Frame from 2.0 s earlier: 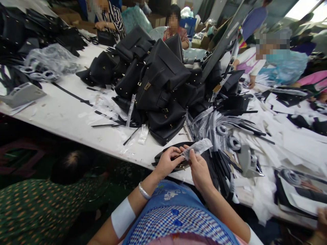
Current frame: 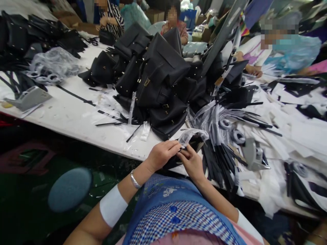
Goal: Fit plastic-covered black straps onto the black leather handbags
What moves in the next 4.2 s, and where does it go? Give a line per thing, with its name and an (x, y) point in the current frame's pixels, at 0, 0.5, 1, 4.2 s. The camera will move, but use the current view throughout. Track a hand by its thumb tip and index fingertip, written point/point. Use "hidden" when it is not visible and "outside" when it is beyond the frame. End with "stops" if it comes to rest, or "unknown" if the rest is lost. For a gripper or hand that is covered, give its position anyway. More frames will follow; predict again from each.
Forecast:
black leather handbag: (185, 150) (194, 149) (195, 150) (173, 151)
plastic-covered black buckle strap: (192, 135) (199, 134) (198, 133) (187, 144)
left hand: (177, 151)/(181, 147) (181, 151)/(184, 149) (176, 154)/(182, 151) (168, 162)/(166, 159)
right hand: (178, 153)/(181, 141) (180, 152)/(183, 139) (185, 154)/(181, 144) (173, 151)/(173, 146)

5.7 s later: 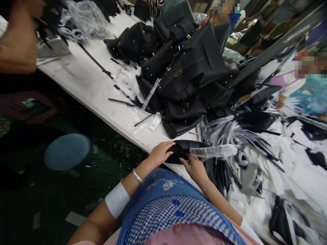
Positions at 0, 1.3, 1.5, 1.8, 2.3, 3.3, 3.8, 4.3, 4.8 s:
black leather handbag: (181, 151) (222, 156) (220, 158) (219, 160) (217, 156) (214, 154) (215, 156) (215, 158) (211, 157)
plastic-covered black buckle strap: (214, 151) (195, 134) (193, 142) (194, 147) (193, 144) (180, 154) (178, 149) (175, 144) (176, 144)
white-handled screwdriver: hidden (223, 133) (223, 133) (223, 133) (223, 133) hidden hidden (262, 157) (233, 168)
left hand: (172, 153)/(176, 144) (225, 146)/(216, 144) (224, 151)/(214, 147) (221, 157)/(211, 155) (218, 153)/(210, 154) (217, 164)/(204, 158) unknown
right hand: (182, 159)/(184, 155) (232, 154)/(228, 151) (220, 158)/(221, 158) (222, 162)/(220, 162) (220, 159)/(219, 157) unknown

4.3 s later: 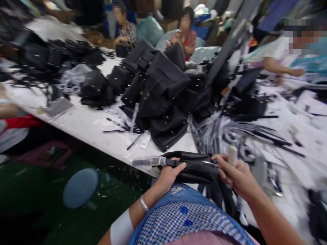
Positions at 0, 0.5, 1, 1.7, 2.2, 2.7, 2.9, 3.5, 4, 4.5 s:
black leather handbag: (190, 167) (188, 167) (187, 166) (192, 169) (179, 161) (181, 169) (180, 165) (183, 131) (185, 149) (185, 155)
plastic-covered black buckle strap: (150, 162) (151, 162) (155, 166) (157, 163) (165, 162) (170, 158) (174, 159) (229, 130) (192, 136) (192, 138)
white-handled screwdriver: (232, 157) (211, 174) (203, 175) (218, 173) (192, 172) (197, 166) (201, 165) (274, 177) (200, 161) (204, 166)
left hand: (185, 164)/(184, 161) (187, 165)/(187, 162) (188, 169)/(188, 164) (192, 170)/(192, 167) unknown
right hand: (221, 160)/(214, 162) (200, 172)/(199, 173) (197, 175)/(197, 176) (204, 173)/(201, 176) (194, 174)/(187, 166) (189, 175)/(187, 163) (193, 176)/(191, 162) (236, 164)/(235, 153) (200, 168)/(199, 158) (244, 153)/(246, 151)

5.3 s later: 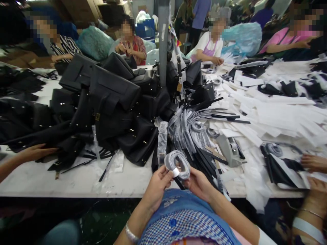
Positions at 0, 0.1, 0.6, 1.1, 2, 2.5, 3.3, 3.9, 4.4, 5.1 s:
plastic-covered black buckle strap: (162, 140) (162, 140) (161, 146) (163, 148) (161, 142) (161, 142) (161, 146) (161, 148) (161, 150) (158, 151)
coiled plastic-covered strap: (177, 165) (173, 168) (177, 156) (164, 151) (161, 152) (162, 151) (162, 152) stops
brown and white paper strip: hidden hidden hidden hidden (212, 148) (214, 147) (214, 143) (209, 136) (216, 137) (173, 156)
left hand: (174, 171)/(176, 165) (175, 177)/(175, 170) (155, 152)/(157, 148) (162, 152)/(160, 148) (161, 155)/(158, 152) (162, 152)/(159, 150) (161, 154)/(159, 150) (161, 155)/(160, 151) (160, 156)/(161, 152) (155, 155)/(159, 152)
right hand: (186, 165)/(181, 165) (185, 172)/(182, 165) (175, 162)/(175, 158) (164, 158)/(162, 150) (212, 150)/(210, 147) (217, 150)/(217, 150) (218, 142)/(216, 144) (211, 140)/(208, 143) (219, 142)/(217, 142) (178, 158)/(177, 162)

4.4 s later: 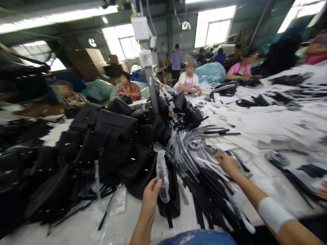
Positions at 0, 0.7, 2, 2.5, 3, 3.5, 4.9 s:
brown and white paper strip: (212, 152) (175, 179) (158, 181) (161, 182) (161, 182) (161, 185) (162, 182)
left hand: (161, 180)/(162, 176) (156, 179)/(160, 176) (161, 182)/(149, 176) (160, 182)/(158, 180) (161, 184)/(160, 183) (160, 185)/(160, 180) (163, 180)/(158, 179)
right hand: (216, 156)/(214, 158) (180, 180)/(180, 184) (163, 182)/(172, 186) (169, 173)/(165, 179) (163, 182)/(162, 179) (162, 185)/(165, 183) (240, 162)/(239, 162)

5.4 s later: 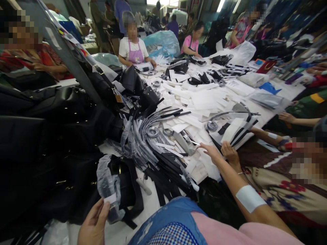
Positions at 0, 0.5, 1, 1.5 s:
plastic-covered black buckle strap: (106, 182) (106, 185) (110, 186) (107, 198)
coiled plastic-covered strap: (114, 191) (114, 193) (114, 197) (109, 209)
brown and white paper strip: (110, 199) (110, 201) (110, 208) (108, 215)
left hand: (108, 200)/(106, 196) (108, 202)/(106, 196) (110, 209)/(112, 196) (105, 219)/(109, 203)
right hand: (201, 144)/(198, 147) (195, 154)/(196, 159) (115, 213)/(113, 204) (111, 217)/(120, 199)

